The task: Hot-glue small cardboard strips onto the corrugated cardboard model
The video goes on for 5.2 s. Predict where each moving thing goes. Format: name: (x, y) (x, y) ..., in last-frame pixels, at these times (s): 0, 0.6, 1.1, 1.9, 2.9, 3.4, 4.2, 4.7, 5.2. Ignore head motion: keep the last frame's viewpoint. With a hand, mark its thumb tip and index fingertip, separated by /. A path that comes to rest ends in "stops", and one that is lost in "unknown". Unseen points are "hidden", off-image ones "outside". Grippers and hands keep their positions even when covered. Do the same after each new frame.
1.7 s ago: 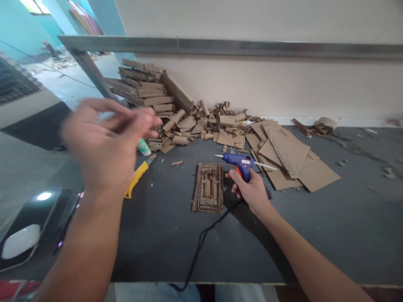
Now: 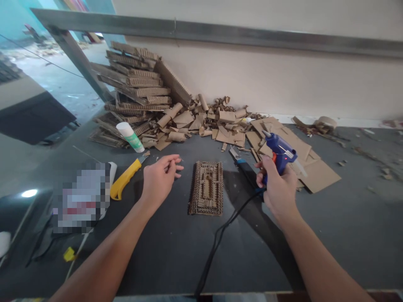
blue hot glue gun: (281, 151) (292, 146) (306, 146) (277, 153) (277, 153) (279, 152) (279, 152) (275, 153) (245, 172)
left hand: (176, 160)/(180, 158) (175, 160)/(177, 161) (177, 160)/(178, 159) (179, 164)/(179, 168) (178, 158)/(179, 161) (201, 138)/(199, 139) (226, 146)/(223, 148) (227, 154)/(226, 151) (218, 191)/(217, 187)
right hand: (263, 154)/(265, 163) (272, 152)/(274, 161) (284, 150)/(285, 159) (260, 157)/(263, 167) (259, 158)/(263, 168) (262, 156)/(264, 166) (262, 156)/(265, 166) (257, 159)/(260, 169) (223, 187)/(231, 183)

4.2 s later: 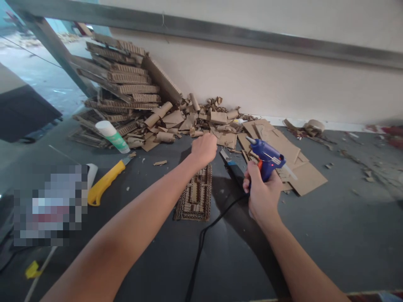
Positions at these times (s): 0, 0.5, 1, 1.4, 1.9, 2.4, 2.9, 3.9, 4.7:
blue hot glue gun: (267, 156) (263, 157) (232, 176) (236, 178) (222, 184) (220, 182) (225, 174) (227, 174) (226, 180)
small cardboard strip: (213, 152) (212, 155) hidden hidden hidden hidden hidden (203, 189) (193, 192)
left hand: (216, 148)/(214, 150) (215, 157)/(214, 154) (203, 197)/(203, 193) (187, 181)/(189, 173) (197, 196)/(197, 198) (199, 197)/(203, 197) (204, 199)/(204, 202) (202, 196)/(199, 194) (198, 192)/(201, 190)
right hand: (249, 159)/(253, 170) (245, 162)/(248, 172) (209, 192)/(218, 187) (211, 188)/(224, 189) (208, 196)/(218, 197) (206, 198)/(213, 195) (204, 195)/(210, 193) (206, 191)/(216, 190) (208, 193)/(218, 196)

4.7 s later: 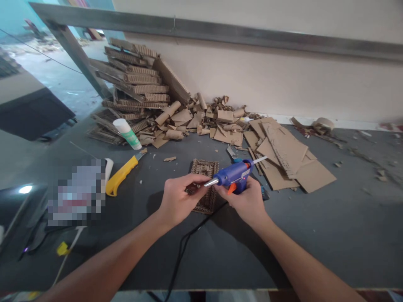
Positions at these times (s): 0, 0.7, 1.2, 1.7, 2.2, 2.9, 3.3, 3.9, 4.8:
blue hot glue gun: (234, 174) (237, 170) (232, 170) (233, 168) stops
small cardboard strip: (203, 184) (213, 181) (212, 185) (205, 176) (201, 170) stops
left hand: (208, 184)/(210, 183) (210, 186)/(213, 183) (214, 194)/(216, 183) (208, 181)/(207, 172) (202, 174)/(201, 165) (203, 175)/(201, 166) (202, 175)/(201, 165) stops

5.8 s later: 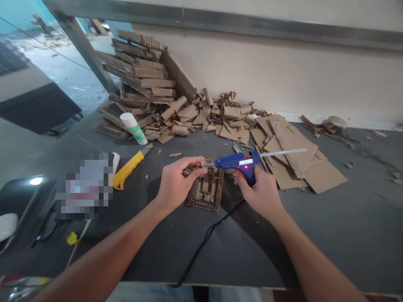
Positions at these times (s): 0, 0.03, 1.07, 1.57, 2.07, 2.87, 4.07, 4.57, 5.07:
small cardboard strip: (207, 164) (207, 164) (204, 166) (205, 170) (205, 171) (216, 183) (220, 180) (208, 169) (207, 166)
left hand: (205, 168)/(204, 159) (205, 168)/(204, 159) (204, 169)/(206, 165) (204, 169)/(209, 169) (206, 172)/(209, 168) (220, 188)/(217, 182) (218, 185)/(221, 181) (209, 174)/(210, 170) (207, 171)/(209, 166)
right hand: (238, 176)/(240, 180) (238, 176)/(240, 180) (237, 170)/(241, 175) (236, 170)/(239, 174) (234, 171)/(233, 171) (219, 188)/(223, 178) (222, 181)/(226, 177) (236, 170)/(238, 171) (232, 174)/(236, 179)

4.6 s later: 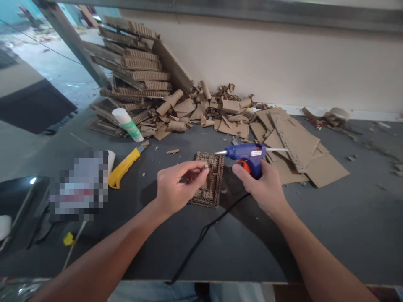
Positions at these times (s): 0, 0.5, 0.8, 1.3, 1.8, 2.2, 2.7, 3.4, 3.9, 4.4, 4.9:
blue hot glue gun: (247, 154) (239, 157) stops
small cardboard strip: (206, 166) (205, 163) (202, 160) (204, 161) (203, 160) (202, 159) (202, 159) (203, 159) (199, 157) stops
left hand: (206, 170)/(208, 166) (205, 168)/(206, 163) (202, 165)/(202, 160) (203, 165)/(203, 162) (202, 165)/(203, 161) (203, 164)/(202, 160) (200, 163)/(201, 158) (202, 163)/(201, 160) (199, 160)/(198, 154) (202, 162)/(199, 158) (203, 161)/(200, 159)
right hand: (235, 166)/(238, 167) (231, 170)/(235, 175) (231, 171)/(234, 174) (230, 171)/(233, 175) (231, 171)/(234, 174) (231, 172)/(236, 175) (233, 172)/(239, 176) (233, 171)/(239, 177) (232, 171)/(237, 175) (231, 173)/(234, 178) (231, 172)/(236, 179)

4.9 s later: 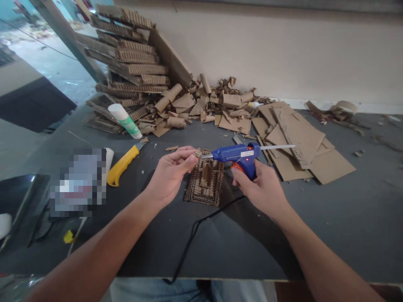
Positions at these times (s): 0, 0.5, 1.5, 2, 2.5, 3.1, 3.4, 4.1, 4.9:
small cardboard strip: (198, 154) (199, 154) (207, 170) stops
left hand: (202, 158)/(199, 156) (202, 157)/(200, 157) (205, 172)/(206, 171) (208, 172)/(207, 173) stops

